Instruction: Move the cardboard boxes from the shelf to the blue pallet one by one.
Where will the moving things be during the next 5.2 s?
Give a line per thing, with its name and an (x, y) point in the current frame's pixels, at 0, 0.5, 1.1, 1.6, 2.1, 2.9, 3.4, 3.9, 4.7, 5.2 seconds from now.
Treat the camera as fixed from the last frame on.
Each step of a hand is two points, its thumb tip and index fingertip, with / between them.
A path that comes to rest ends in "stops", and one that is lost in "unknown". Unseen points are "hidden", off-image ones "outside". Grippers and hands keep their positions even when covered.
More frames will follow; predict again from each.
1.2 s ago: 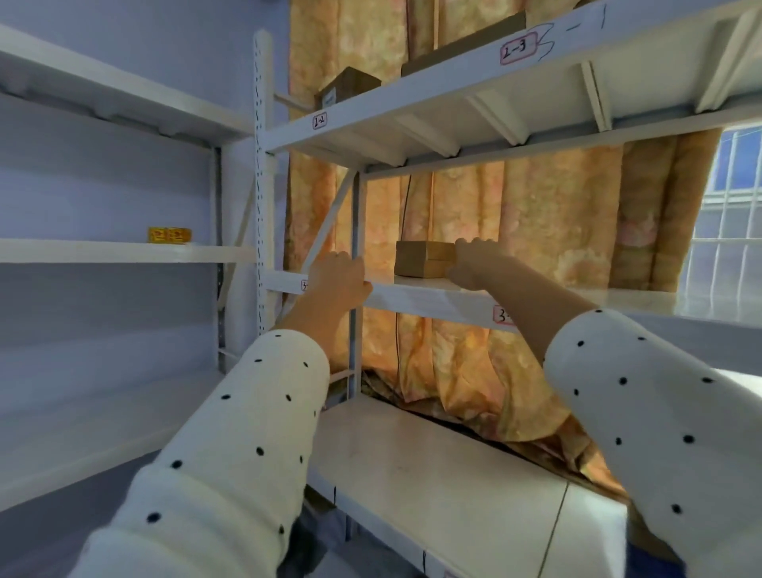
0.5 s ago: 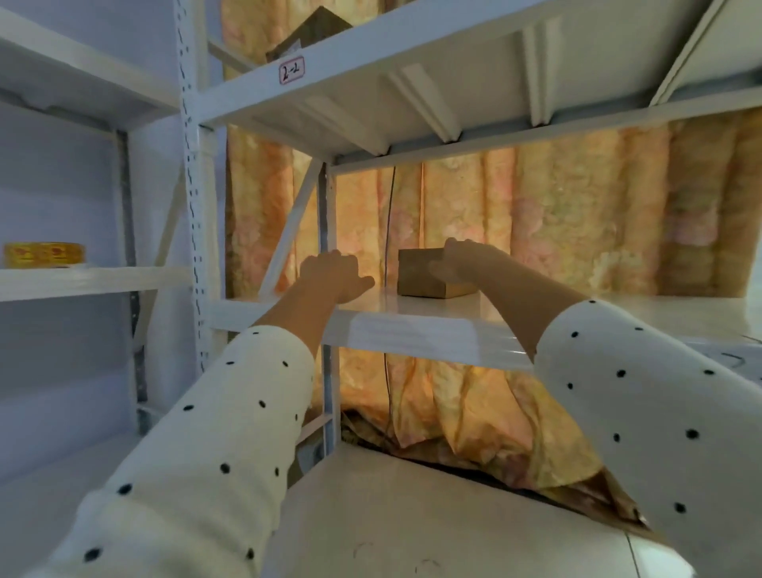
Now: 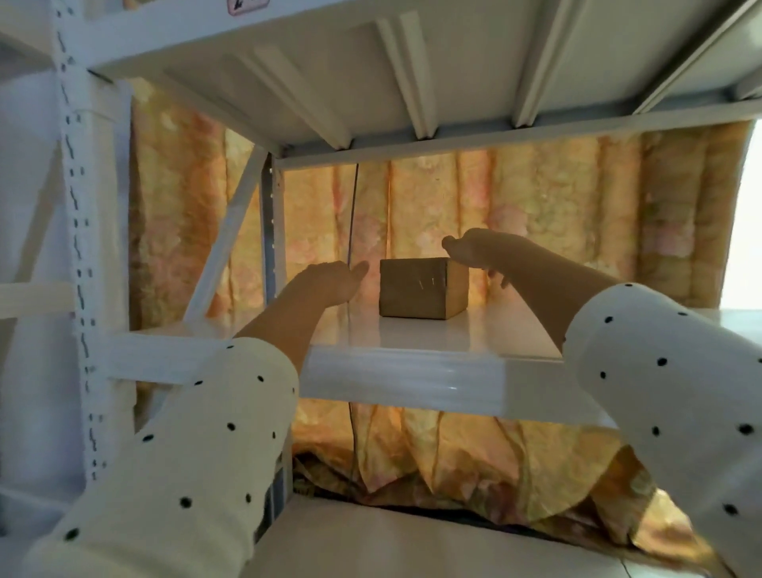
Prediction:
small cardboard box marked 2-2: (423, 288) (423, 288) (389, 265) (412, 225) (485, 253) hidden hidden hidden hidden hidden
left hand: (364, 260)/(339, 272) (384, 253)/(372, 288) (357, 264)/(359, 276) (367, 230)/(385, 218) (373, 188)/(416, 140) unknown
right hand: (437, 249)/(455, 262) (434, 254)/(456, 287) (379, 256)/(406, 267) (365, 260)/(430, 244) (459, 253)/(523, 244) unknown

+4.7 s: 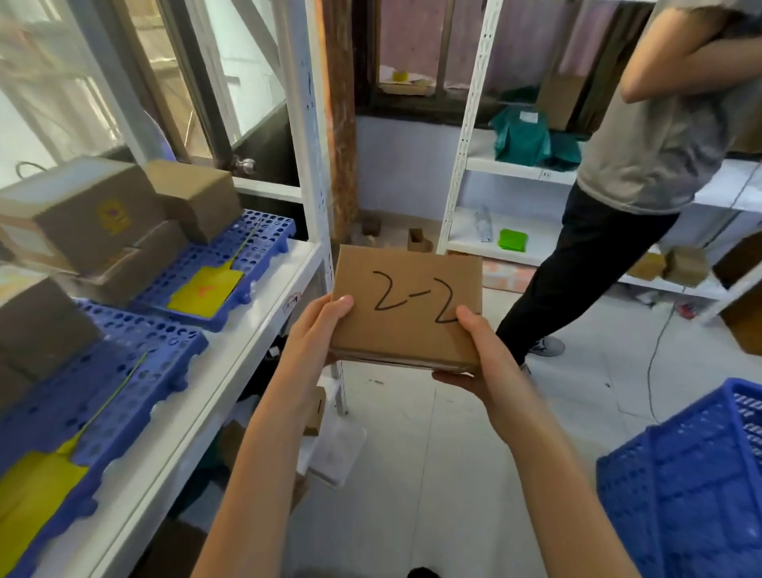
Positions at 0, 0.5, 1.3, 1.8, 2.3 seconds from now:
small cardboard box marked 2-2: (407, 307) (358, 211) (233, 158) (190, 132) (171, 136)
left hand: (347, 292)/(353, 291) (306, 206)/(310, 212) (179, 132)/(186, 141) (145, 81)/(144, 103) (123, 84)/(120, 119)
right hand: (452, 307)/(443, 319) (398, 198)/(387, 213) (263, 136)/(256, 150) (215, 120)/(217, 136) (191, 99)/(195, 143)

